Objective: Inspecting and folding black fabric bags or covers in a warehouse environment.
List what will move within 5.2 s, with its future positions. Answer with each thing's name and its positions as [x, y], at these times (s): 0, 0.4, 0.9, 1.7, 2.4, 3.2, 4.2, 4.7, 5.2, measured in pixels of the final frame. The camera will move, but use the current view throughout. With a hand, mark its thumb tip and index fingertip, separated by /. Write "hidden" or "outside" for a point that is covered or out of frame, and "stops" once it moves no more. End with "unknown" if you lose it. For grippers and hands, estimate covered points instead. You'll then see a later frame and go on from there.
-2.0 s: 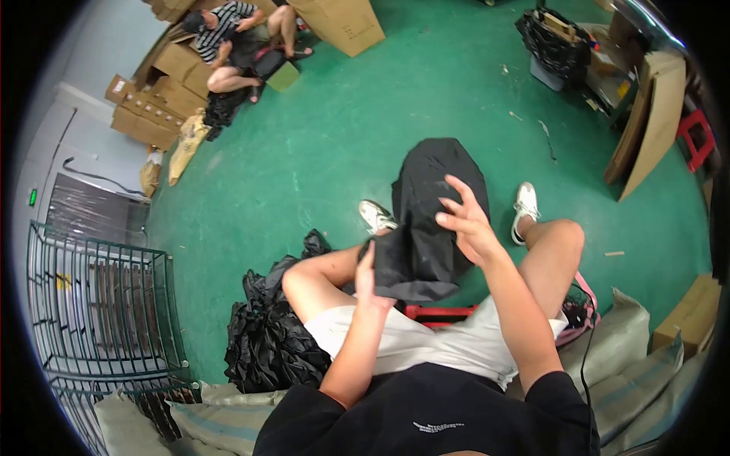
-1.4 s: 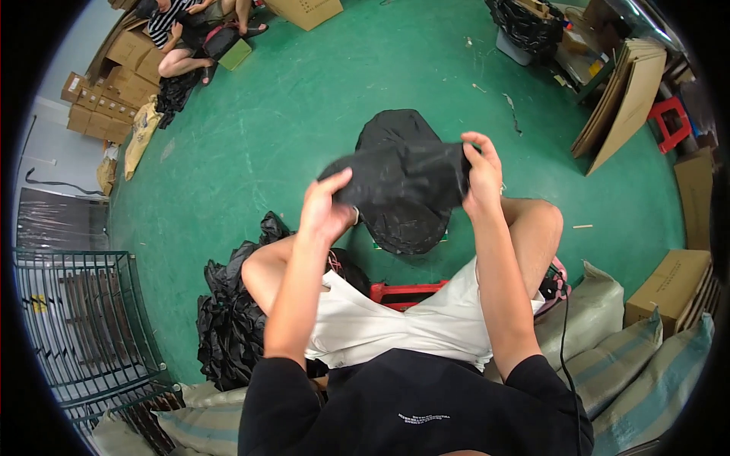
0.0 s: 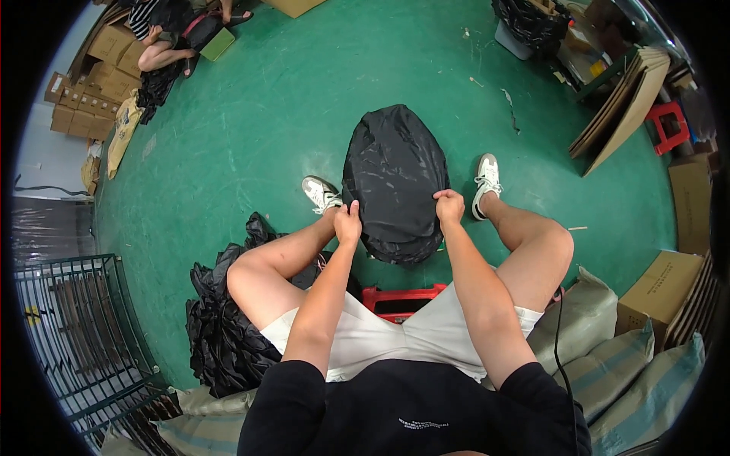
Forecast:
black fabric cover: [396, 173] [395, 181] [395, 187] [407, 172] [416, 155] [405, 179] [373, 203] stops
left hand: [358, 201]/[352, 211] [367, 215]/[367, 230] [384, 232]/[381, 246] [394, 147]/[375, 129] [397, 125]/[377, 113] [387, 220]/[351, 221] [409, 260]/[380, 249] [246, 262]/[247, 252] [336, 323]/[328, 324]
right hand: [442, 200]/[436, 196] [444, 191]/[439, 187] [434, 209]/[447, 205] [437, 219]/[446, 217] [432, 221]/[440, 218] [446, 221]/[446, 229] [410, 247]/[419, 214] [421, 241]/[425, 208] [424, 239]/[428, 209]

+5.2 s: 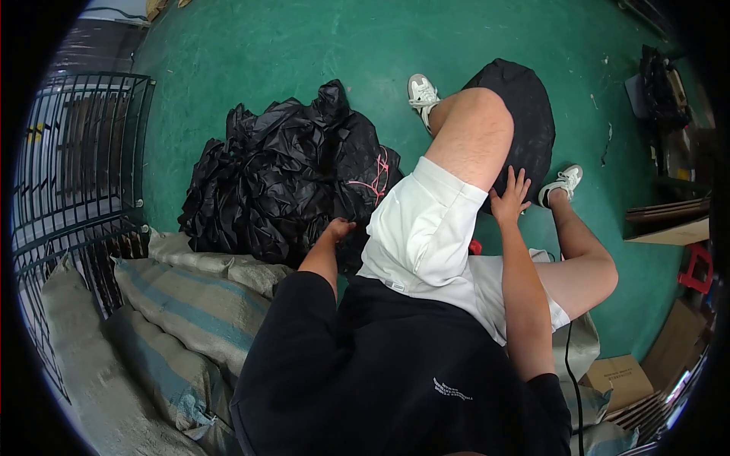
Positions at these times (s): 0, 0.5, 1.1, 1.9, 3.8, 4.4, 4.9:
black fabric cover: hidden [344, 193] [349, 97] [572, 152] [554, 149] [555, 130] [544, 125]
left hand: [357, 224]/[346, 222] [336, 193]/[340, 201] [329, 108]/[321, 107] [552, 108]/[548, 114] [511, 89]/[511, 58] [519, 86]/[530, 95] [478, 37]/[500, 55]
right hand: [493, 191]/[512, 167] [497, 192]/[512, 172] [531, 152]/[537, 140] [607, 182]/[613, 146] [611, 163]/[607, 148] [611, 157]/[608, 140] [612, 160]/[606, 147]

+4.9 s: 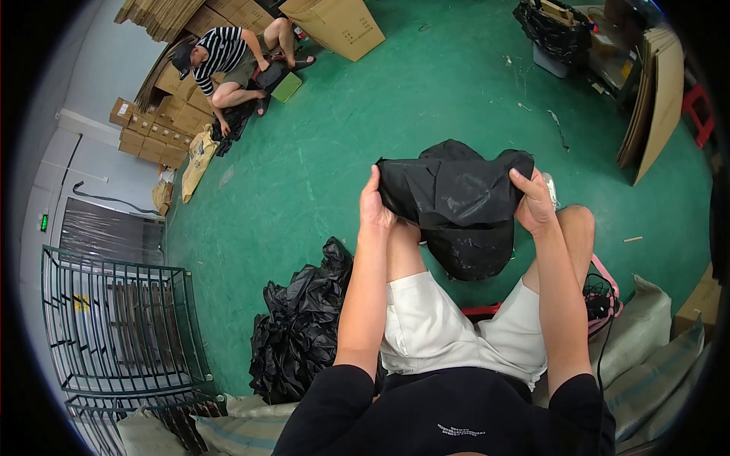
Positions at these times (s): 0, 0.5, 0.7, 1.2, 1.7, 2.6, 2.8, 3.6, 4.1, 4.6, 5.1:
black fabric cover: [453, 192] [455, 177] [448, 177] [413, 221] [446, 233] [455, 261] [475, 251] [461, 233] [478, 250] [467, 250] [450, 233]
left hand: [377, 165]/[399, 164] [408, 185]/[408, 162] [393, 177]/[394, 156] [390, 191]/[392, 149] [454, 207]/[464, 167] [450, 215]/[452, 230] [446, 240]/[448, 238] [390, 209]/[399, 216] [438, 253]/[457, 235] [381, 217]/[425, 211] [337, 229]/[389, 224]
right hand: [517, 166]/[507, 161] [496, 179]/[488, 164] [482, 201]/[469, 181] [471, 269]/[474, 267] [477, 209]/[471, 204] [470, 246]/[461, 237] [513, 195]/[493, 189] [521, 180]/[506, 180] [519, 195]/[507, 201] [552, 251]/[511, 230] [549, 192]/[493, 181]

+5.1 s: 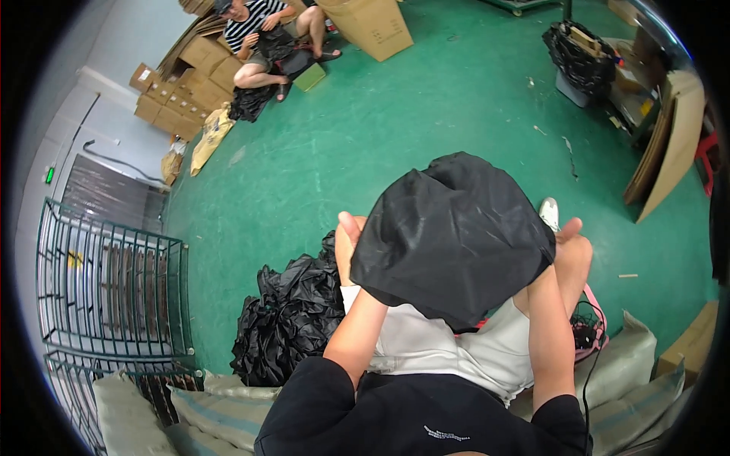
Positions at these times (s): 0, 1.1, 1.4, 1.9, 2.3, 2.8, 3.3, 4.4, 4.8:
black fabric cover: [453, 242] [439, 240] [444, 240] [468, 223] [479, 231] [482, 238] [476, 235] [477, 231] [489, 237]
left hand: [345, 221]/[396, 224] [395, 231]/[426, 218] [389, 242]/[419, 231] [387, 222]/[418, 213] [399, 239]/[433, 226] [436, 263]/[443, 239] [437, 251]/[444, 224] [439, 231]/[443, 214] [451, 226]/[459, 215]
right hand: [554, 218]/[502, 199] [513, 220]/[483, 211] [515, 216]/[487, 204] [553, 195]/[519, 184] [553, 195]/[540, 186] [537, 209]/[535, 196] [517, 218]/[506, 198] [530, 213]/[529, 190] [540, 211]/[533, 195]

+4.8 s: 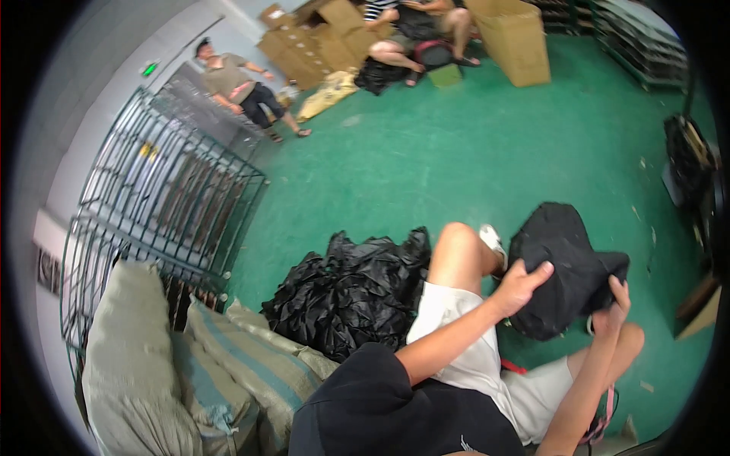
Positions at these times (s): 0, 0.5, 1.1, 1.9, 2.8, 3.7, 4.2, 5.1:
black fabric cover: [567, 283] [568, 230] [560, 222] [540, 245] [541, 255] [545, 256] [544, 256] [544, 243]
left hand: [544, 260]/[551, 252] [531, 188]/[536, 186] [514, 219]/[509, 223] [504, 261]/[500, 271] [501, 273]/[495, 283] [504, 277]/[497, 286] [503, 278]/[497, 286] [523, 326]/[525, 292]
right hand: [613, 276]/[612, 259] [610, 225]/[606, 218] [573, 232]/[571, 237] [567, 262]/[566, 270] [572, 290]/[567, 297] [567, 294]/[565, 298] [567, 294]/[565, 299] [528, 301]/[548, 284]

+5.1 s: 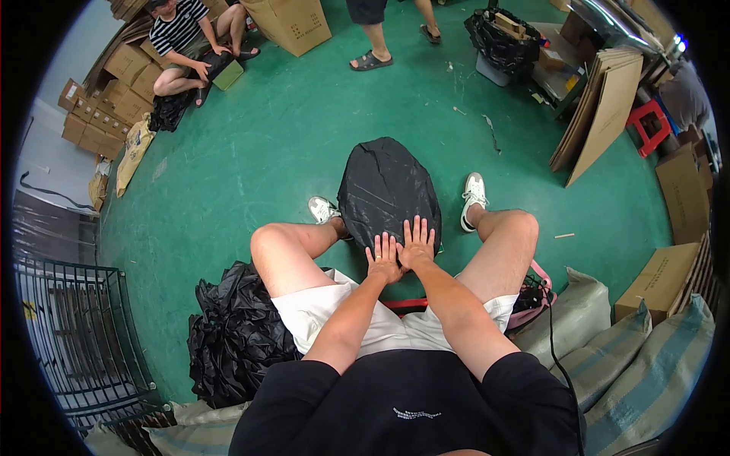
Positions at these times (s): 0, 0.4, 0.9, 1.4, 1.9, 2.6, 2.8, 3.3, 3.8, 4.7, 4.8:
black fabric cover: hidden hidden hidden hidden hidden [299, 328] [291, 329] [288, 326] [255, 325] [437, 179] [433, 182]
left hand: [408, 267]/[391, 237] [410, 285]/[391, 246] [414, 277]/[405, 255] [273, 267]/[277, 265] [338, 325]/[316, 327] [307, 332]/[295, 341] [288, 337]/[287, 350] [272, 348]/[279, 347] [229, 341]/[239, 338] [371, 236]/[374, 225] [372, 232]/[381, 217]
right hand: [398, 243]/[408, 219] [397, 255]/[409, 230] [401, 258]/[412, 230] [373, 254]/[374, 238] [412, 275]/[414, 263] [424, 278]/[416, 268] [422, 278]/[412, 267] [428, 279]/[419, 267] [425, 276]/[415, 266] [449, 166]/[443, 159] [445, 170]/[443, 163]

